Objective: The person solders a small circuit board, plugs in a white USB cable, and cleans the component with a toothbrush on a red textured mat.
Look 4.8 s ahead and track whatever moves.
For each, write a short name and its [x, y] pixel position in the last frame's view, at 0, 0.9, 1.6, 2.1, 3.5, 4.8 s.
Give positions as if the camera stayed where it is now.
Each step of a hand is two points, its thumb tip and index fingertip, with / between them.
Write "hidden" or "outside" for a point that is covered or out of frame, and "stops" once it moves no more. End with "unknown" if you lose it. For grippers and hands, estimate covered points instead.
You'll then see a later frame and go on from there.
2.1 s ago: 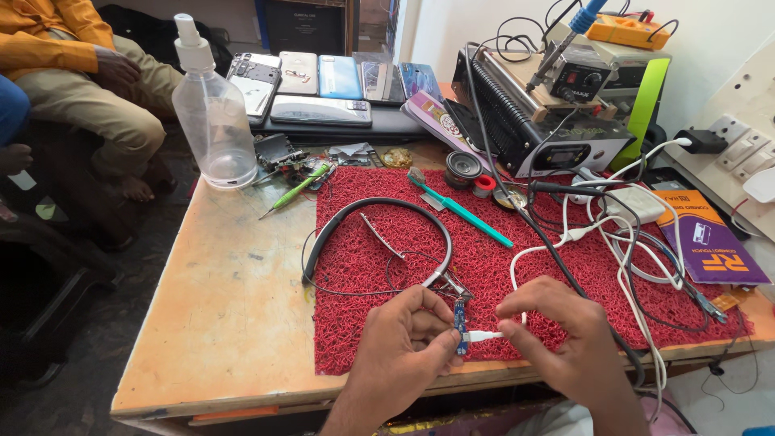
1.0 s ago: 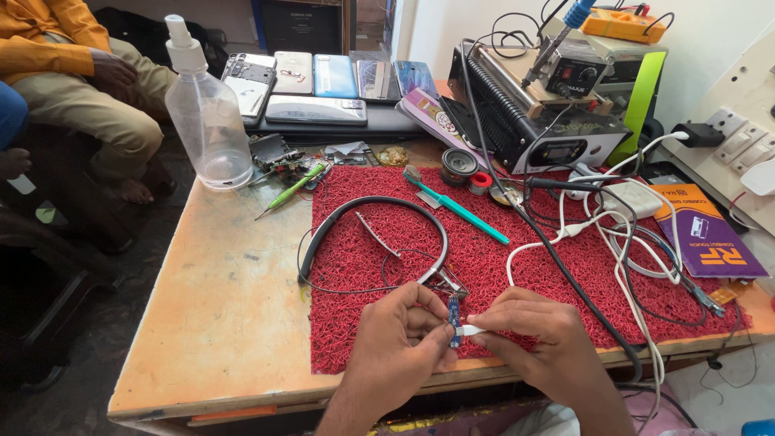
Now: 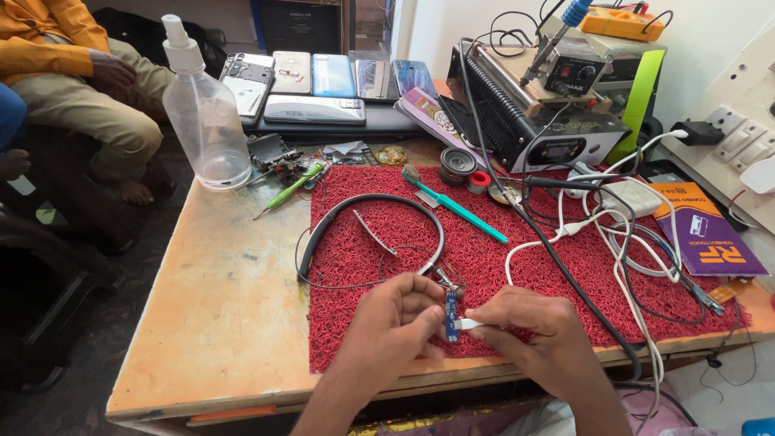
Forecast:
small blue circuit board: [452, 315] [438, 284] stops
black and silver neckband headset: [375, 196] [372, 174] [375, 174] [382, 175] stops
left hand: [436, 309]/[441, 299] [430, 271]/[432, 272] [442, 288]/[435, 308] [442, 286]/[435, 310] [440, 280]/[433, 306] [443, 286]/[434, 311]
right hand: [477, 335]/[471, 315] [459, 303]/[456, 284] [456, 310]/[452, 290] [449, 312]/[444, 288] [461, 302]/[451, 288] [462, 305]/[454, 297]

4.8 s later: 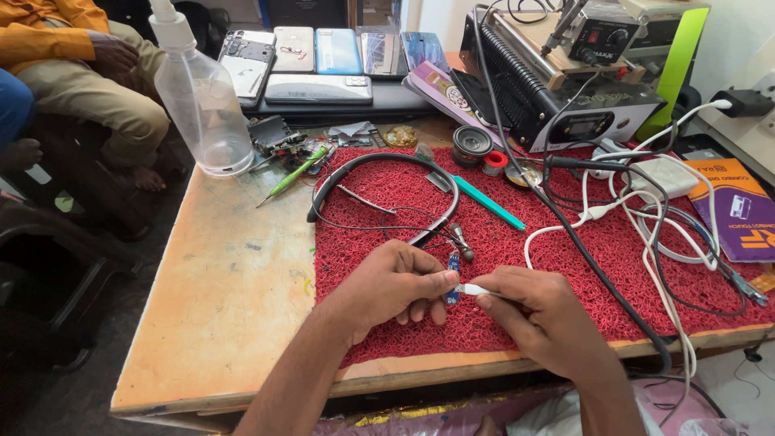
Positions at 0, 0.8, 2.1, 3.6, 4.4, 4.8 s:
right hand: [477, 297]/[469, 289] [471, 298]/[467, 286] [471, 302]/[465, 292] [470, 303]/[465, 292] [469, 308]/[463, 292] [467, 310]/[462, 295]

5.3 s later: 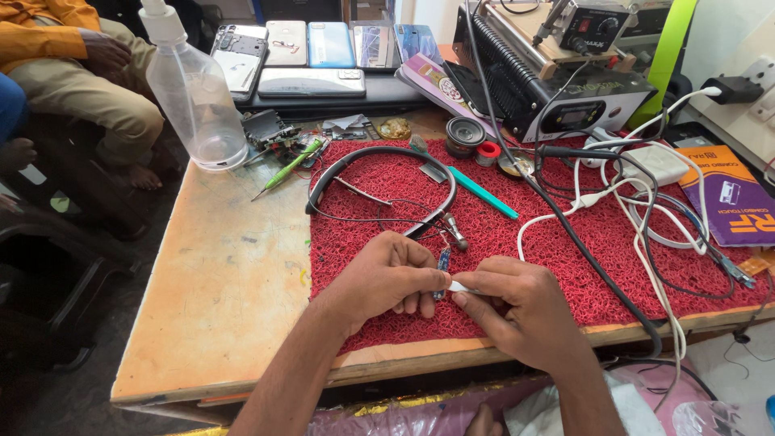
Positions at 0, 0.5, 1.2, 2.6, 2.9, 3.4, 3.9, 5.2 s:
small blue circuit board: [442, 270] [441, 267] [437, 262] [433, 264] [441, 263] [445, 265] [439, 247] [445, 254]
left hand: [446, 279]/[434, 297] [446, 278]/[432, 297] [440, 271]/[428, 290] [428, 264]/[425, 288] [435, 264]/[435, 290] [436, 265]/[443, 274] [431, 250]/[433, 254] [440, 263]/[440, 251]
right hand: [457, 300]/[454, 285] [457, 300]/[454, 283] [693, 107]/[702, 82] [667, 88]/[669, 85] [477, 287]/[475, 256] [469, 287]/[466, 268] [481, 266]/[477, 258] [466, 265]/[464, 259]

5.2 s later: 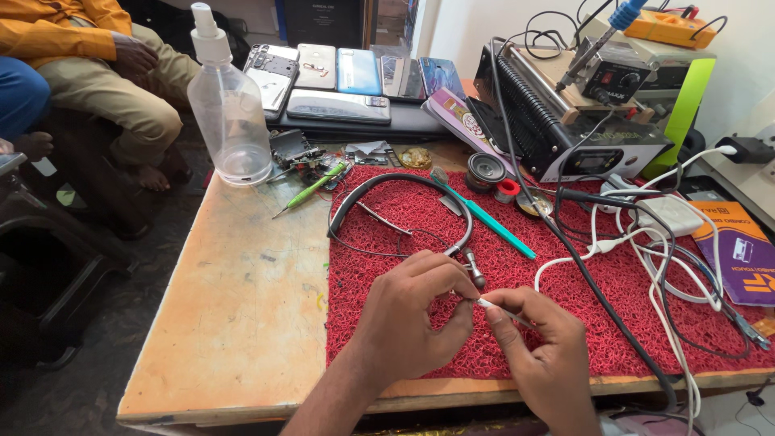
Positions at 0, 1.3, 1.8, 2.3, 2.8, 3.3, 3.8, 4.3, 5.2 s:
small blue circuit board: [469, 298] [454, 306] [453, 303] [454, 316] [457, 302] stops
white USB cable: [539, 270] [541, 269] [537, 267] [523, 257] [492, 240] [494, 244] [496, 244] [493, 242] [490, 240]
left hand: [466, 309]/[467, 297] [435, 319]/[443, 295] [450, 333]/[455, 271] [448, 315]/[469, 278] [447, 298]/[468, 276] [446, 296]/[453, 279] [443, 298]/[446, 285] [445, 296]/[444, 284] [449, 300]/[450, 291]
right hand: [487, 309]/[485, 302] [475, 327]/[476, 314] [474, 328]/[476, 315] [467, 348]/[464, 325] [476, 341]/[469, 312] [464, 335]/[468, 304] [466, 338]/[468, 305] [471, 331]/[469, 303] [471, 339]/[473, 306]

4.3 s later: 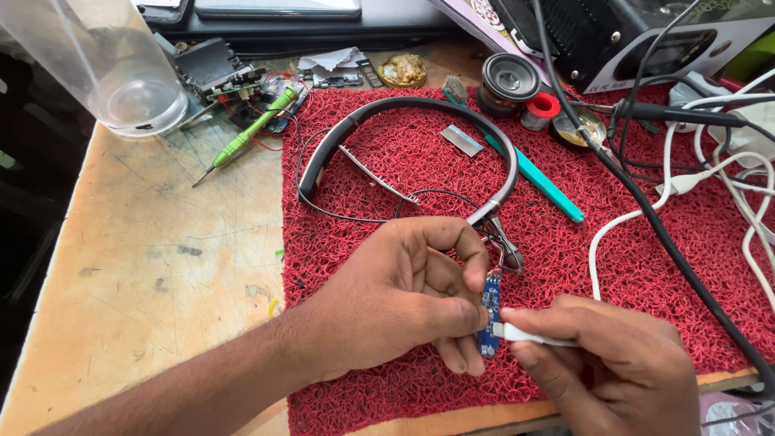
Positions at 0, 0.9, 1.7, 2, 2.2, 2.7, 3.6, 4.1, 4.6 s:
small blue circuit board: [489, 314] [497, 320] [497, 316] [501, 319] [510, 305] [489, 298] [492, 298] [491, 304] [485, 304]
white USB cable: [593, 243] [593, 245] [608, 243] [661, 299] stops
teal toothbrush: [517, 157] [517, 157] [517, 157] [523, 158] [569, 156] [594, 350] [544, 364] [539, 336] [534, 337]
left hand: [477, 311]/[474, 290] [485, 315]/[485, 302] [484, 305]/[504, 292] [502, 324]/[519, 291] [505, 345]/[527, 291] [485, 332]/[512, 270] [481, 328]/[518, 273] stops
right hand: [514, 346]/[511, 307] [513, 357]/[517, 310] [563, 332]/[560, 291] [527, 188]/[541, 129] [606, 198]/[602, 161] [706, 348]/[718, 293] [564, 366]/[588, 328] [567, 372]/[594, 335] [565, 384]/[596, 347]

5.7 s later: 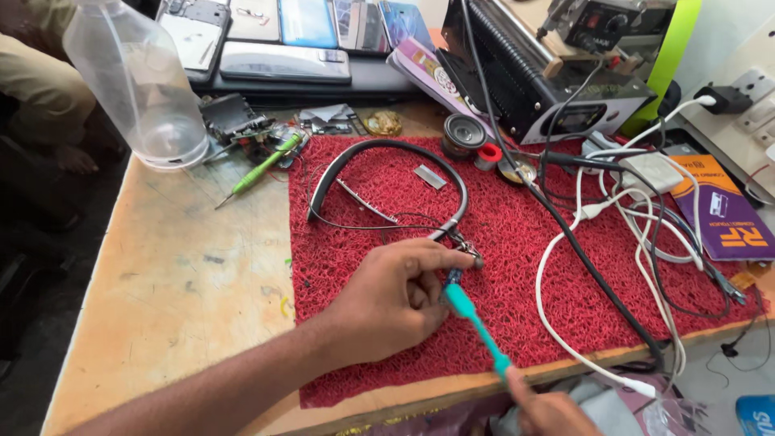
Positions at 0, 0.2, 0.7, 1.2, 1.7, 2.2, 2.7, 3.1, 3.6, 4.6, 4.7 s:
small blue circuit board: [452, 285] [449, 296] [462, 295] [464, 254] [440, 236] [443, 247] [443, 240] [456, 284] [450, 296] [451, 290] [451, 288]
teal toothbrush: [496, 355] [501, 348] [502, 379] [528, 340] [527, 309] [526, 284] [528, 282] [578, 260] [524, 217] [495, 239] [495, 239]
left hand: [438, 314]/[472, 271] [437, 317]/[473, 274] [456, 330]/[480, 279] [457, 269]/[458, 266] [435, 252]/[445, 241] [438, 257]/[455, 239] [435, 256]/[454, 237] [442, 280]/[459, 274] [439, 300]/[457, 286] [430, 305]/[464, 266] [433, 304]/[462, 262]
right hand: [528, 394]/[553, 357] [533, 393]/[558, 356] [519, 405]/[539, 363] [540, 405]/[549, 361] [550, 347]/[549, 303] [565, 329]/[553, 290] [554, 337]/[535, 294] [592, 313]/[597, 264] [534, 250]/[545, 223] [450, 321]/[466, 290] [449, 321]/[466, 290]

